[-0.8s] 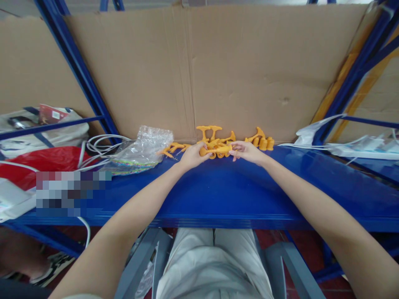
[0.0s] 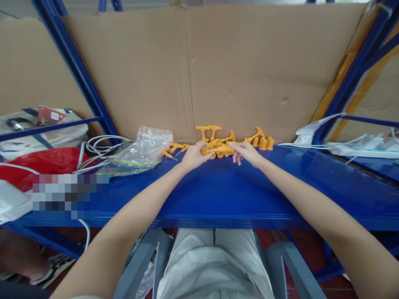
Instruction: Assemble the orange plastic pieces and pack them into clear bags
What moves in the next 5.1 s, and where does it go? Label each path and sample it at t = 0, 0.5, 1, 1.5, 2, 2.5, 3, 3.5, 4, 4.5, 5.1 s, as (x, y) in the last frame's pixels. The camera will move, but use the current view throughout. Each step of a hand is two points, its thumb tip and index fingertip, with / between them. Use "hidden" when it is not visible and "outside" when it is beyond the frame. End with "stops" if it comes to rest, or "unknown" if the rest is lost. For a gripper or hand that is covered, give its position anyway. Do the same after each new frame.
orange T-handle corkscrew: (209, 151) (209, 151) (216, 143) (226, 138) (221, 144) (212, 143) hidden hidden hidden hidden hidden
orange plastic sleeve: (227, 150) (225, 150) (231, 146) (241, 142) (234, 148) (224, 146) hidden hidden hidden hidden hidden
orange T-handle corkscrew: (168, 154) (168, 154) (168, 154) (169, 152) (171, 150) (190, 153) (194, 154) (194, 154) (194, 154) (195, 149) (200, 149)
orange plastic sleeve: (262, 145) (262, 145) (262, 145) (262, 145) (262, 145) (262, 145) (262, 145) (262, 145) (262, 145) (260, 150) (248, 148)
left hand: (212, 152)/(208, 150) (210, 154)/(207, 150) (202, 147)/(200, 138) (172, 158)/(172, 152) (174, 150)/(175, 151) (190, 143)/(190, 145) (196, 147)/(194, 150) (195, 157)/(193, 157) (195, 156)/(194, 156) (194, 151)/(195, 153) (198, 150)/(200, 147)
right hand: (226, 142)/(230, 154) (225, 148)/(227, 152) (231, 145)/(232, 146) (236, 144)/(239, 140) (231, 149)/(227, 142) (222, 149)/(216, 142) (220, 146)/(215, 142) (238, 134)/(232, 131) (263, 146)/(264, 142) (258, 146)/(261, 140) (248, 152)/(245, 146)

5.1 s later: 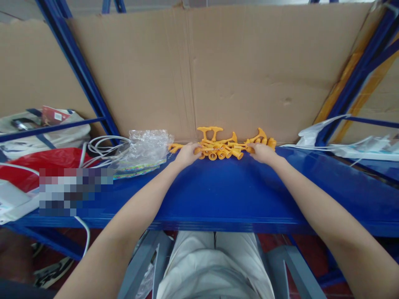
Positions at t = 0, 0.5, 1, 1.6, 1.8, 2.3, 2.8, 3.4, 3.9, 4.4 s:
orange T-handle corkscrew: (201, 149) (205, 153) (208, 153) stops
orange plastic sleeve: (249, 149) (237, 152) (232, 152) (232, 150) (228, 152) stops
left hand: (199, 151)/(202, 148) (203, 155)/(205, 150) (206, 154)/(207, 151) stops
right hand: (250, 153)/(246, 147) (235, 155)/(231, 150) (230, 153)/(224, 149) (232, 153)/(228, 148) (229, 154)/(223, 149) (228, 156)/(224, 147) (227, 143)/(230, 150) (228, 149)/(232, 151) stops

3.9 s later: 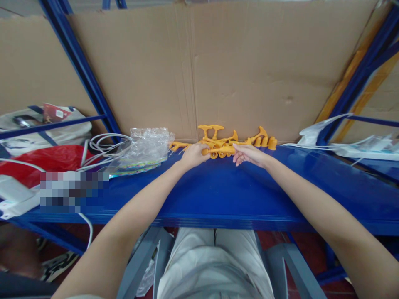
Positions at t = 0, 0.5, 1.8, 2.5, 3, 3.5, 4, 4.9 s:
orange T-handle corkscrew: (210, 152) (210, 151) (210, 152) (209, 151) (211, 151) (210, 150) (210, 151) (228, 133)
orange plastic sleeve: (228, 149) (228, 149) (227, 150) (227, 149) (227, 150) (225, 150) (225, 150) (244, 133)
left hand: (206, 154)/(208, 152) (206, 154)/(208, 151) (207, 154)/(209, 153) (209, 154)/(208, 152) (212, 153)/(207, 153) (211, 153)/(207, 153) (211, 153)/(208, 152) (186, 149)/(185, 142)
right hand: (230, 144)/(234, 153) (229, 146)/(232, 151) (227, 148)/(231, 151) (226, 155)/(231, 148) (226, 145)/(229, 154) (225, 151)/(229, 152) (225, 147)/(229, 154) (237, 137)/(243, 131)

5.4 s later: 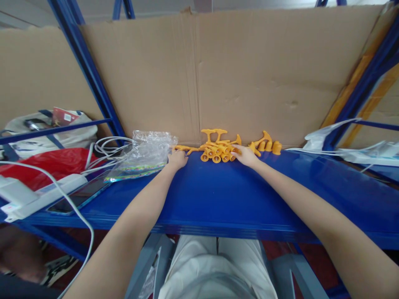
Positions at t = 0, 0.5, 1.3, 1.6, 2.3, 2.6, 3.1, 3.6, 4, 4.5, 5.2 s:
orange T-handle corkscrew: (191, 150) (192, 151) (193, 155) (194, 155) (193, 156) (194, 155) (193, 155) (194, 155) (192, 147) (198, 142) (210, 151)
orange plastic sleeve: (269, 146) (269, 146) (269, 146) (269, 146) hidden hidden hidden (269, 157) (268, 156) (266, 150) (241, 152)
left hand: (186, 156)/(186, 157) (184, 149)/(186, 149) (194, 147)/(192, 151) (196, 154)/(193, 156) (196, 156)/(192, 158) (195, 156)/(191, 158) (196, 157)/(191, 158) (197, 156)/(192, 157) (192, 149)/(190, 148) (195, 147)/(194, 140) (207, 156)/(206, 146)

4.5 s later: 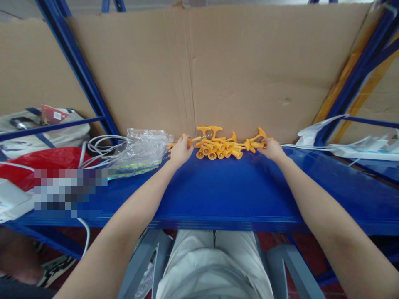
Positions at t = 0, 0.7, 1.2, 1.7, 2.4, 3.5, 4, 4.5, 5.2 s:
orange T-handle corkscrew: (193, 140) (206, 149) (206, 148) (211, 150) stops
orange plastic sleeve: (258, 145) (232, 148) (234, 147) (229, 148) (227, 149) stops
left hand: (191, 144)/(190, 138) (203, 153)/(201, 143) (202, 154)/(200, 145) (208, 154)/(207, 147) stops
right hand: (258, 148)/(259, 142) (232, 151)/(230, 144) (234, 150)/(233, 144) (229, 151)/(227, 145) (228, 153)/(225, 145) (226, 145)/(228, 155) (226, 147)/(226, 151) (227, 143)/(230, 155) (226, 143)/(230, 155)

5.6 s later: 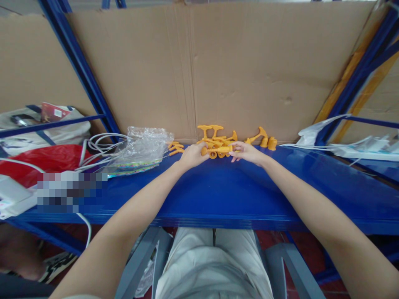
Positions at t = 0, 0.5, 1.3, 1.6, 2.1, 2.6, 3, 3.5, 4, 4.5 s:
orange T-handle corkscrew: (209, 150) (210, 151) (209, 150) (218, 137) (229, 143) (226, 144) hidden hidden hidden hidden
orange plastic sleeve: (226, 149) (225, 150) (225, 149) (234, 143) (242, 146) stops
orange T-handle corkscrew: (174, 153) (174, 153) (174, 153) (174, 153) (179, 152) (182, 152) (183, 144) (190, 154) (198, 160) (204, 163)
left hand: (207, 154)/(207, 148) (211, 153)/(205, 149) (210, 153)/(206, 148) (204, 145)/(203, 134) (184, 154)/(185, 150) (181, 153)/(183, 148) (183, 145)/(185, 136) (189, 149)/(188, 147) (193, 157)/(194, 161) (199, 165)/(199, 163)
right hand: (226, 153)/(227, 147) (224, 150)/(227, 153) (225, 155)/(224, 149) (230, 148)/(234, 145) (237, 145)/(241, 151) (236, 148)/(235, 146) (261, 142)/(258, 141) (269, 151)/(272, 139) (269, 150)/(272, 142) (267, 148)/(268, 140)

